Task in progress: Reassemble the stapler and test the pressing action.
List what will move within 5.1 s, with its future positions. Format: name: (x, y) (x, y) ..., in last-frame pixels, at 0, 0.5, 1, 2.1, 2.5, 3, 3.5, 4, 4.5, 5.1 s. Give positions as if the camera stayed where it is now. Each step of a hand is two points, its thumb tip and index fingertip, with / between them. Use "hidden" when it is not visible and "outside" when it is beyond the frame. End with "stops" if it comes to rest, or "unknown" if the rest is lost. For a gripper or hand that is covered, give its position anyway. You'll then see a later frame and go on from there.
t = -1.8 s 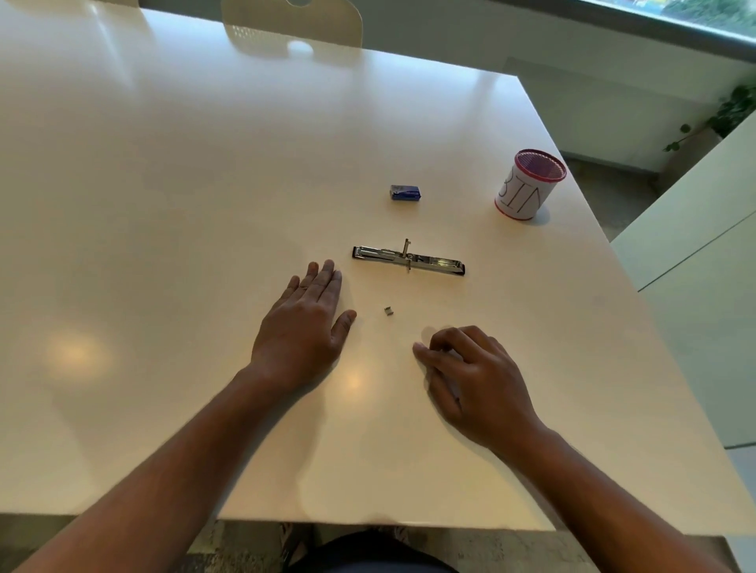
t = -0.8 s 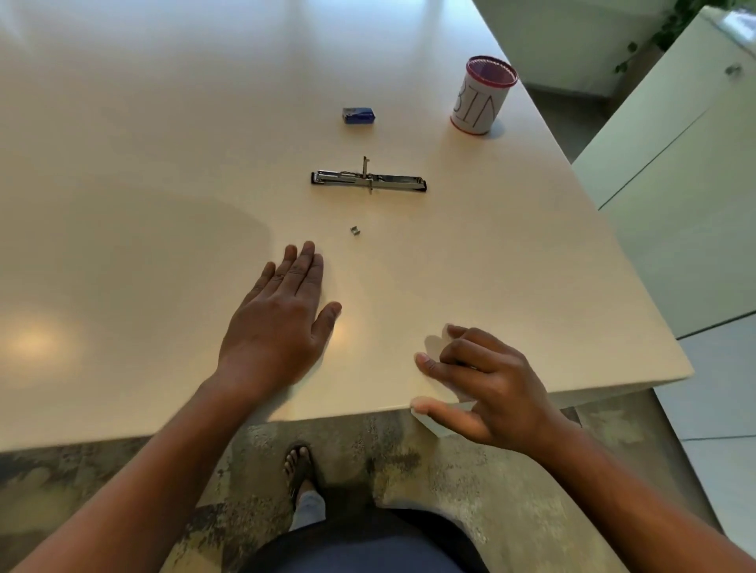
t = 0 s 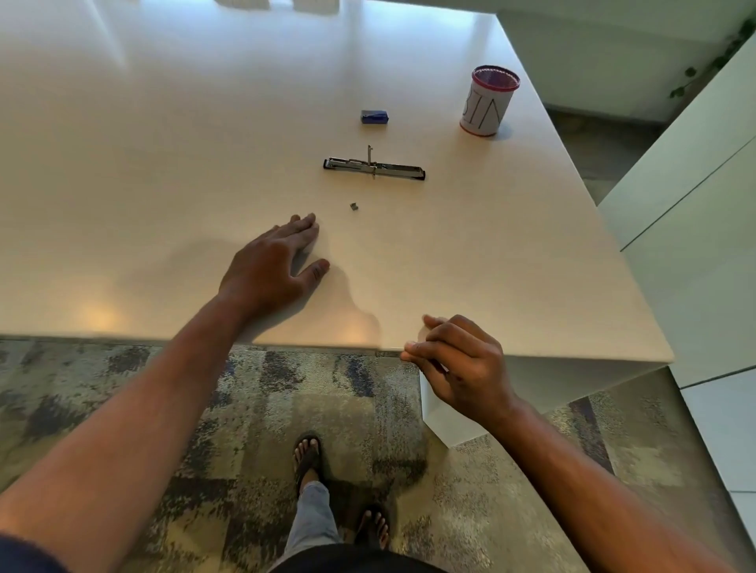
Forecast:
left hand: (324, 261)/(311, 216) (325, 262)/(315, 214) (328, 254)/(306, 207) (355, 199)/(319, 148) (357, 198)/(321, 144) (358, 201)/(322, 145) (358, 204)/(320, 147) (359, 213)/(325, 155) (359, 218)/(324, 155) (360, 210)/(320, 148)
right hand: (406, 349)/(413, 340) (406, 338)/(414, 340) (403, 287)/(409, 290) (472, 110)/(477, 111) (509, 62)/(499, 66) (508, 68)/(502, 67) (478, 72)/(487, 75) (361, 199)/(363, 191) (354, 199)/(354, 194) (465, 95)/(469, 93)

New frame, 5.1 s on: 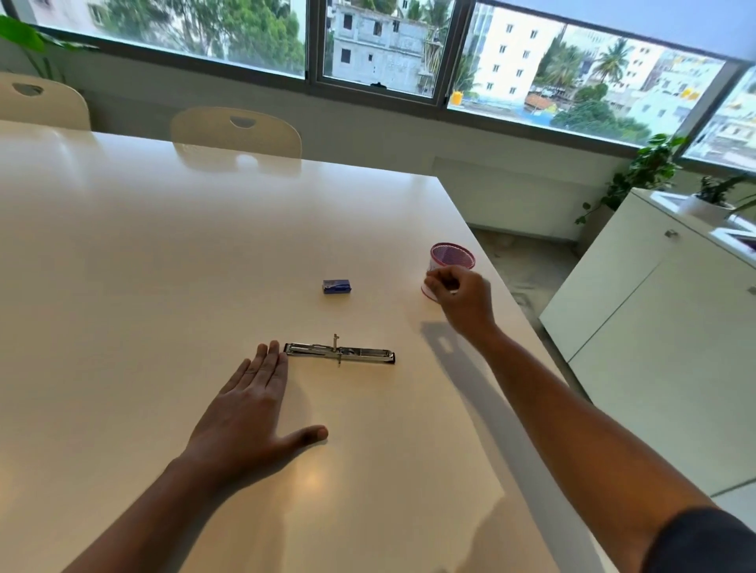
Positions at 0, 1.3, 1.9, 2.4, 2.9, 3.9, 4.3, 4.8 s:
small blue staple box: (337, 286) (337, 286) (336, 286) (336, 288) (352, 301) (357, 427) (357, 423) (350, 418)
left hand: (325, 429)/(279, 344) (327, 430)/(281, 344) (327, 428)/(283, 340) (327, 421)/(284, 340) (315, 404)/(285, 346) (343, 432)/(340, 412) (337, 427)/(340, 411) (332, 425)/(335, 419)
right hand: (428, 281)/(431, 278) (368, 304)/(365, 298) (343, 294)/(342, 269) (333, 300)/(324, 278) (348, 306)/(341, 288) (348, 442)/(353, 397) (355, 436)/(359, 398) (360, 423)/(350, 407)

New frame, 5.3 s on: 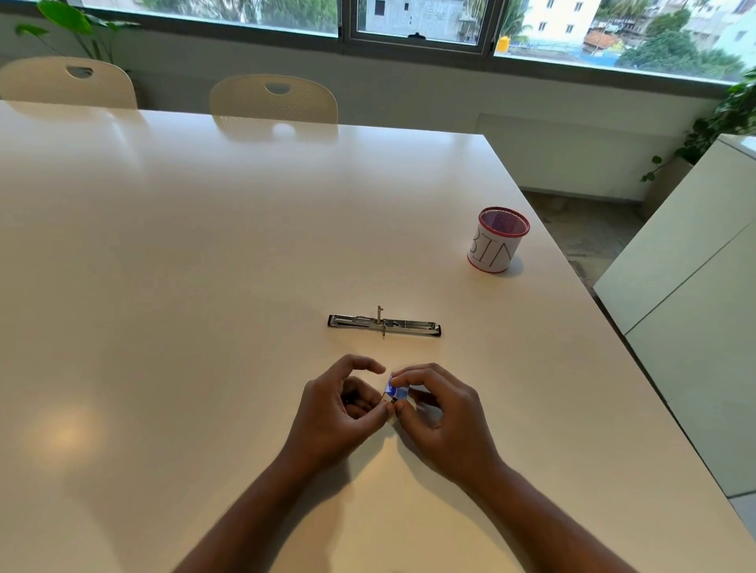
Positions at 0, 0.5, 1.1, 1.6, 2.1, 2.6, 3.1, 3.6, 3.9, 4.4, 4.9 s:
small blue staple box: (397, 391) (398, 386) (374, 392) (370, 386) (370, 382) (368, 378) (362, 375) (364, 379) (367, 377) (363, 363) (359, 368)
left hand: (393, 406)/(383, 373) (393, 408)/(389, 381) (385, 388)/(376, 353) (381, 390)/(373, 371) (380, 392)/(374, 372) (375, 390)/(370, 369) (365, 387)/(362, 368) (366, 389)/(366, 369) (375, 386)/(376, 365) (368, 367)/(367, 348) (363, 373)/(365, 355)
right hand: (396, 399)/(394, 381) (395, 395)/(393, 385) (397, 393)/(396, 377) (389, 396)/(387, 392) (395, 382)/(386, 375) (388, 383)/(382, 376) (391, 368)/(378, 376) (386, 380)/(380, 380) (384, 384)/(380, 376) (386, 387)/(374, 381) (383, 375)/(385, 382)

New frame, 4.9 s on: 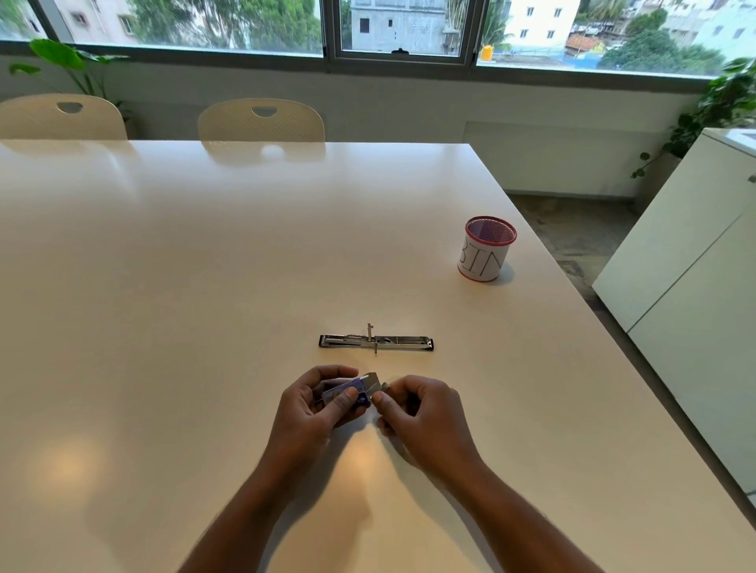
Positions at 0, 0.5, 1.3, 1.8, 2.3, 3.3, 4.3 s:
small blue staple box: (348, 391) (360, 397) (353, 400) (345, 414) (363, 419) (370, 420) (333, 306)
strip of staples: (383, 388) (387, 373) (398, 373) (390, 389) (394, 388) (397, 405) (427, 379)
left hand: (353, 395)/(355, 376) (360, 398)/(370, 378) (381, 401)/(371, 377) (371, 402)/(362, 395) (395, 422)/(368, 394) (400, 427)/(373, 403) (352, 310)/(339, 295)
right hand: (374, 396)/(377, 403) (377, 380)/(384, 385) (387, 382)/(389, 380) (378, 397)/(379, 397) (381, 398)/(382, 405) (384, 413)/(388, 405) (420, 373)/(407, 366)

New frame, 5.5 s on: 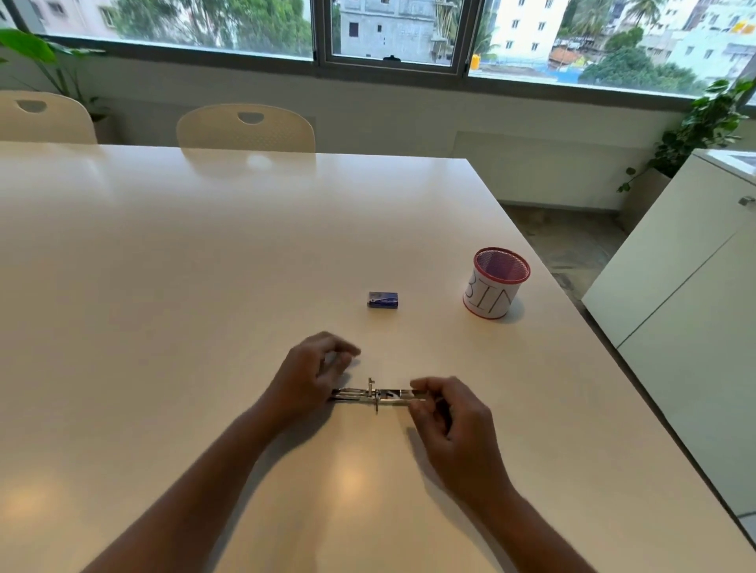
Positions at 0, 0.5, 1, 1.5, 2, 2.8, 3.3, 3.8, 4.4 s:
opened metal stapler: (377, 397) (370, 406) (385, 452) (391, 475) (391, 473) (385, 478) (385, 478) (385, 478) (392, 467)
strip of staples: hidden hidden hidden hidden hidden (360, 415) (347, 421) (360, 446) (356, 473)
left hand: (346, 359)/(359, 353) (341, 420)/(342, 390) (346, 456)/(356, 441) (354, 479)/(362, 461) (355, 483)/(361, 450) (347, 426)/(349, 416) (347, 421)/(345, 424) (346, 445)/(342, 444) (347, 482)/(352, 462)
right hand: (414, 402)/(411, 388) (373, 411)/(377, 390) (390, 445)/(390, 429) (398, 473)/(395, 451) (420, 418)/(399, 417) (366, 412)/(351, 389) (356, 425)/(351, 407) (361, 449)/(365, 438) (367, 474)/(367, 462)

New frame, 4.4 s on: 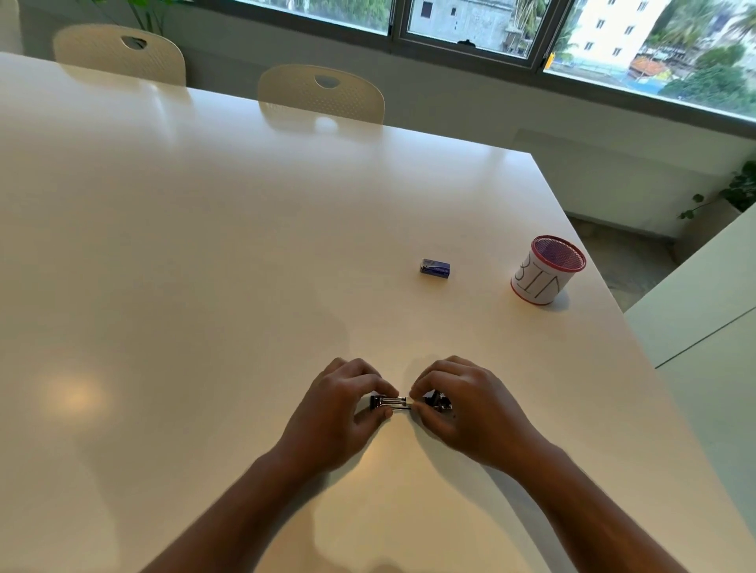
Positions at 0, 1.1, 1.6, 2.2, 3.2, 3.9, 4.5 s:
strip of staples: (402, 401) (400, 400) (399, 401) (386, 400) stops
right hand: (411, 403)/(411, 395) (416, 418)/(422, 400) (402, 423)/(411, 399) (385, 424)/(389, 388) (444, 413)/(440, 395) (441, 413)/(441, 397) (437, 412)/(436, 395)

